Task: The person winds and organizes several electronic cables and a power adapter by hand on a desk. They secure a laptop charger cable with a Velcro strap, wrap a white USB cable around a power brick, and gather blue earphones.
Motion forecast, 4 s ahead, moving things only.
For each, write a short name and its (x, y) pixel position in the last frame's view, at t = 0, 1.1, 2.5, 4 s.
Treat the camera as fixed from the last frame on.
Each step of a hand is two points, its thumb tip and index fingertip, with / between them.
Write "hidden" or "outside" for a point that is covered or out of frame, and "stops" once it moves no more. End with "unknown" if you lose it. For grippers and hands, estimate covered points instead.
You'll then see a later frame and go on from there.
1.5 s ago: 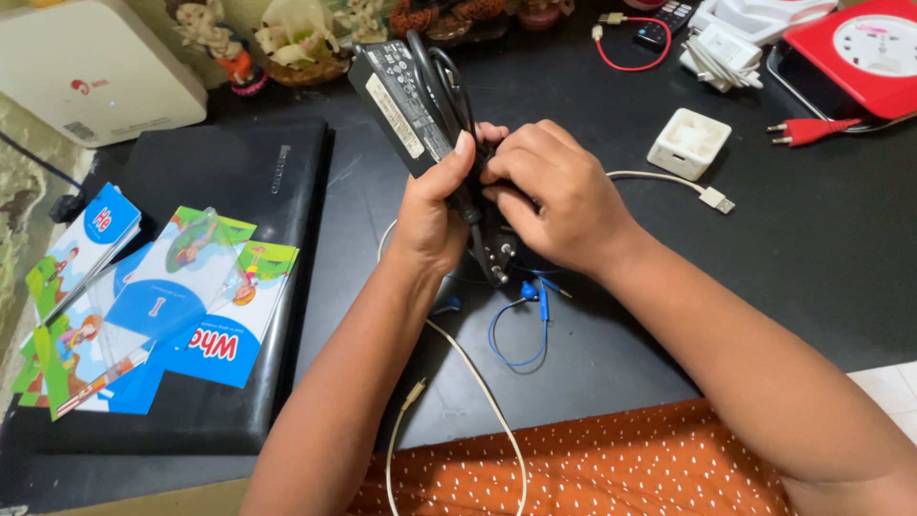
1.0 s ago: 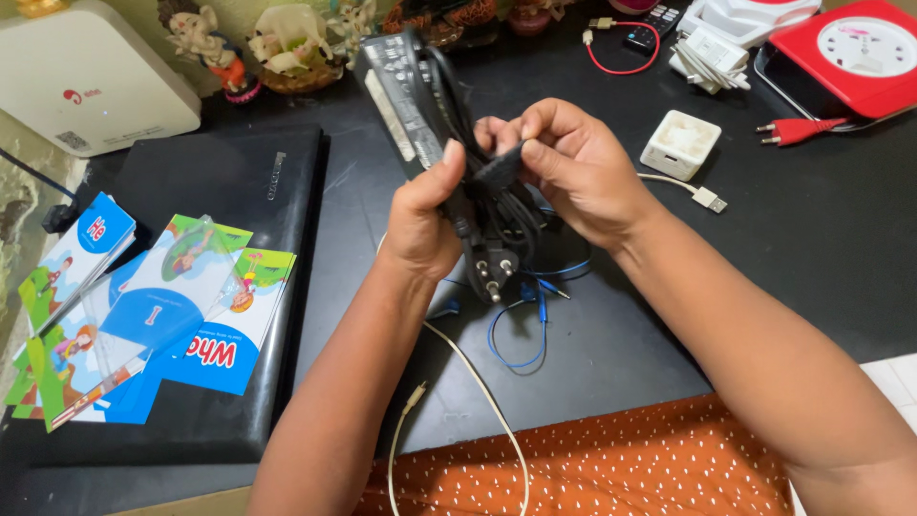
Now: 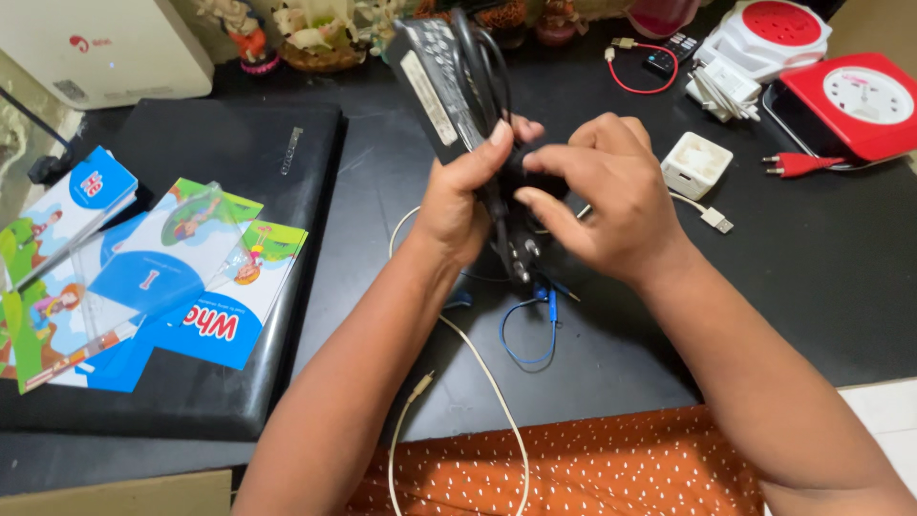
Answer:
left hand: (499, 129)/(519, 128) (480, 139)/(503, 136) (510, 142)/(527, 137) (521, 145)/(521, 129)
right hand: (531, 198)/(540, 169) (595, 196)/(610, 170) (598, 117)/(611, 102) (633, 104)/(618, 124)

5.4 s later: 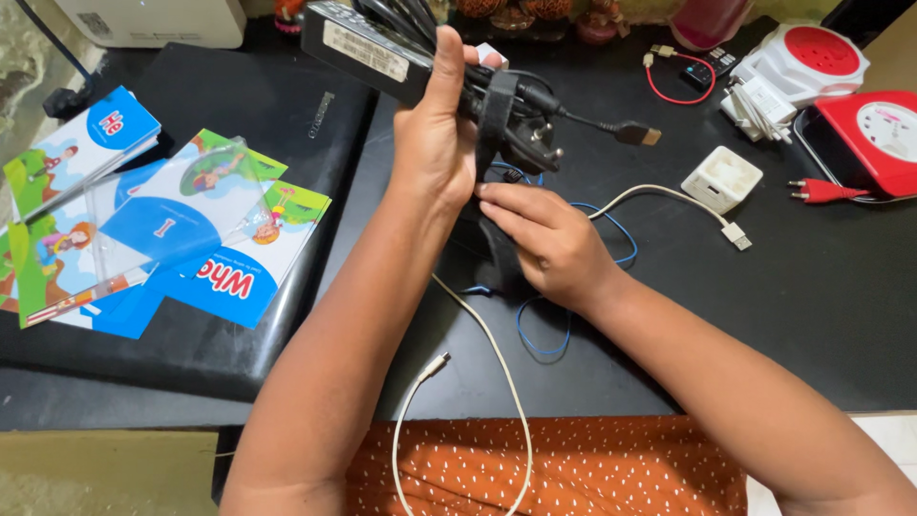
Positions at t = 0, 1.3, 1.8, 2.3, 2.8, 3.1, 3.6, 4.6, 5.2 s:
black laptop charger with strapped cable: (418, 75) (516, 86) (506, 108) (515, 141) (501, 150) (508, 153) (526, 159) (470, 108) (454, 90)
left hand: (445, 42)/(470, 57) (552, 69)/(565, 82) (522, 114)/(541, 127) (514, 156)/(551, 156) (509, 173)/(541, 173) (518, 201)/(553, 195) (536, 209)/(568, 195) (478, 120)/(526, 112) (431, 101)/(501, 92)
right hand: (504, 230)/(482, 206) (580, 147)/(577, 116) (578, 157)/(558, 151) (555, 192)/(531, 211) (559, 193)/(548, 225) (542, 239)/(538, 255) (557, 238)/(528, 244) (551, 176)/(559, 169) (559, 168)/(570, 166)

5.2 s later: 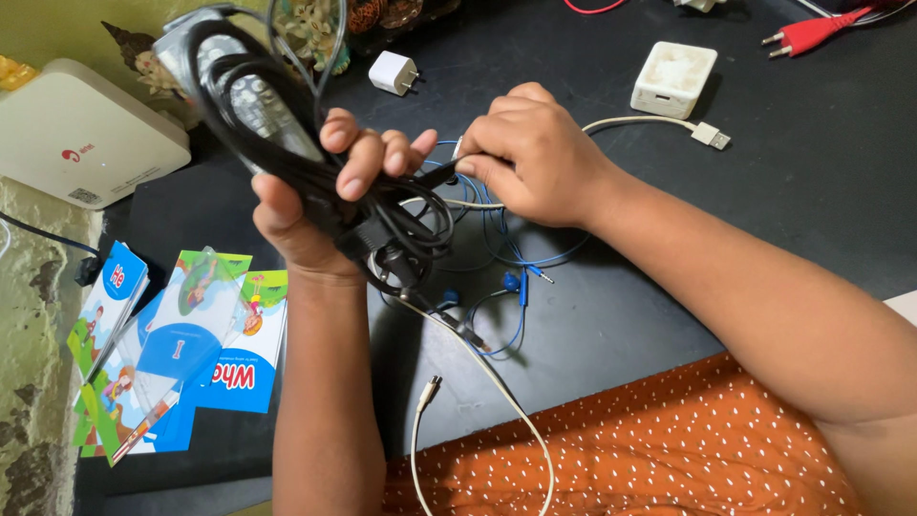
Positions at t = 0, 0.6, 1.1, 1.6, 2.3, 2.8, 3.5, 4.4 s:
black laptop charger with strapped cable: (301, 158) (345, 140) (352, 123) (387, 188) (437, 225) (399, 217) (340, 136) (405, 139)
left hand: (253, 195)/(334, 146) (318, 135)/(371, 130) (380, 125)/(396, 139) (392, 136)/(388, 150) (417, 139)/(411, 154) (368, 120)/(379, 109) (366, 134)/(357, 107) (374, 118)/(407, 125)
right hand: (462, 168)/(473, 161) (481, 132)/(493, 130) (485, 138)/(504, 136) (511, 161)/(502, 155) (552, 132)/(534, 134) (402, 216)/(388, 181) (427, 188)/(436, 203) (404, 179)/(423, 191)

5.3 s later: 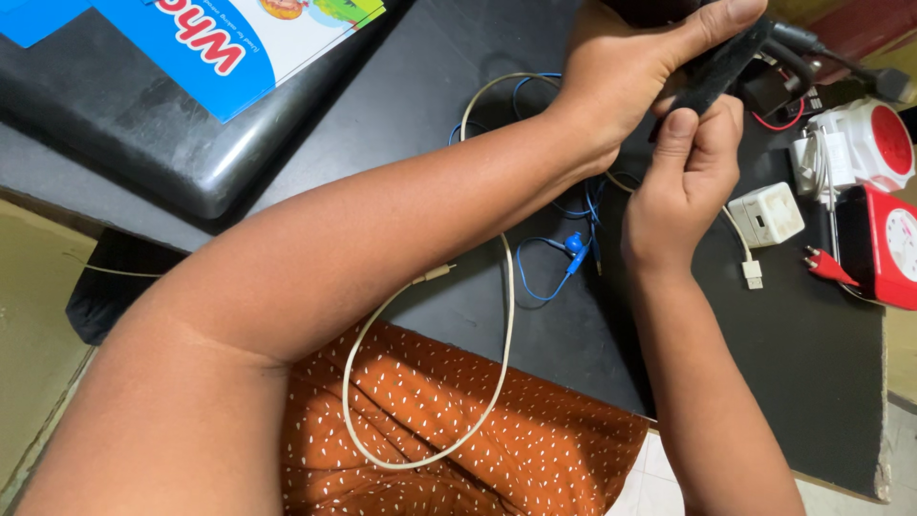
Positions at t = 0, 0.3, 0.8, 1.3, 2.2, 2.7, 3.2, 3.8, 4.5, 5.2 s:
black laptop charger with strapped cable: (752, 50) (768, 58) (812, 51) (682, 71) (730, 40) (703, 79) (699, 105) (691, 97) (707, 51) (688, 76)
left hand: (758, 3)/(723, 57) (776, 36)/(739, 104) outside/(757, 41) outside/(725, 16) outside/(723, 57) (694, 14)/(697, 87) (717, 61)/(713, 107) (714, 112)/(707, 126) (749, 9)/(747, 3) (749, 16)/(747, 11)
right hand: (684, 108)/(659, 126) (686, 102)/(675, 132) (696, 108)/(710, 106) (662, 126)/(670, 121) (774, 144)/(793, 115) (794, 153)/(812, 123) (750, 170)/(765, 127) (800, 128)/(821, 109) (651, 146)/(750, 40) (686, 144)/(649, 96)

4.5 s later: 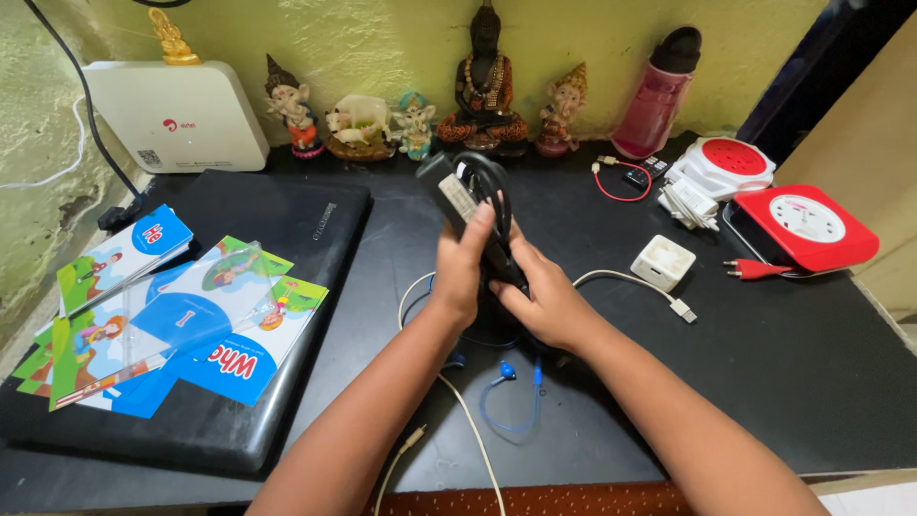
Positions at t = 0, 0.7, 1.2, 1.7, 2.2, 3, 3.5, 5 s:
black laptop charger with strapped cable: (484, 229) (485, 246) (488, 265) (491, 269) (499, 278) (771, 255) (763, 290) (768, 311)
white USB cable: (451, 390) (451, 390) (451, 390) (451, 390) (451, 390) (451, 390) (451, 390) (414, 365)
left hand: (482, 208)/(490, 195) (480, 216)/(488, 203) (443, 192)/(482, 181) (444, 195)/(481, 195) (427, 196)/(495, 203) (509, 271)/(502, 252) (526, 277)/(513, 259) (439, 239)/(454, 229)
right hand: (494, 289)/(503, 211) (506, 280)/(477, 262) (521, 274)/(487, 293) (529, 270)/(490, 309) (524, 262)/(474, 295) (748, 277)/(751, 257) (749, 322)/(792, 273) (550, 237)/(545, 224)

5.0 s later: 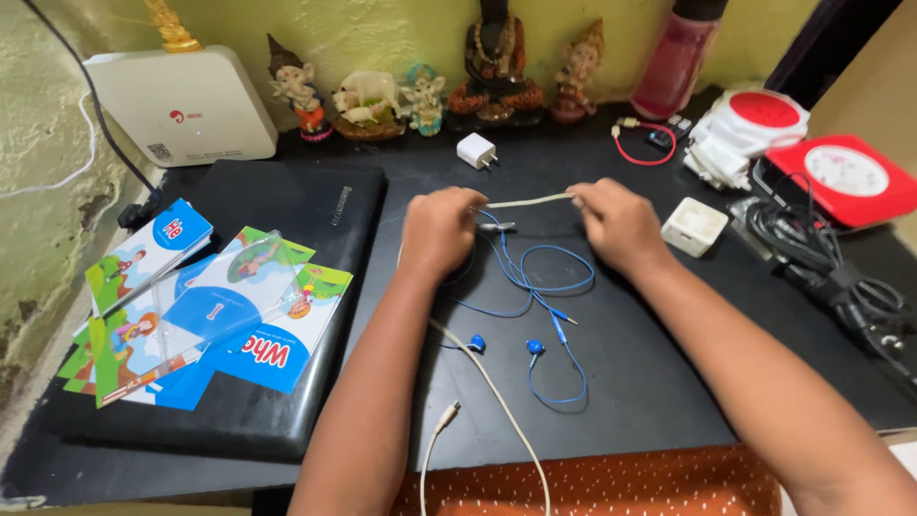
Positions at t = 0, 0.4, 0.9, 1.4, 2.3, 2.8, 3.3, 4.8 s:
white USB cable: (447, 335) (472, 271) (480, 250) (499, 267) (509, 271) (541, 272) (465, 247) (520, 338)
white cube USB power adapter: (693, 226) (693, 226) (693, 226) (680, 223) (610, 170) (548, 206) (377, 158) (511, 204)
left hand: (466, 211)/(481, 199) (465, 200)/(459, 188) (433, 163)/(446, 179) (504, 199)/(507, 202) (471, 218)/(531, 187) (565, 233)/(531, 182) (376, 164)/(383, 154) (501, 196)/(485, 179)
right hand: (580, 204)/(575, 191) (732, 123)/(716, 135) (727, 151)/(725, 146) (674, 250)/(681, 194) (661, 157)/(604, 145) (577, 197)/(551, 184) (597, 209)/(584, 188) (528, 246)/(528, 234)

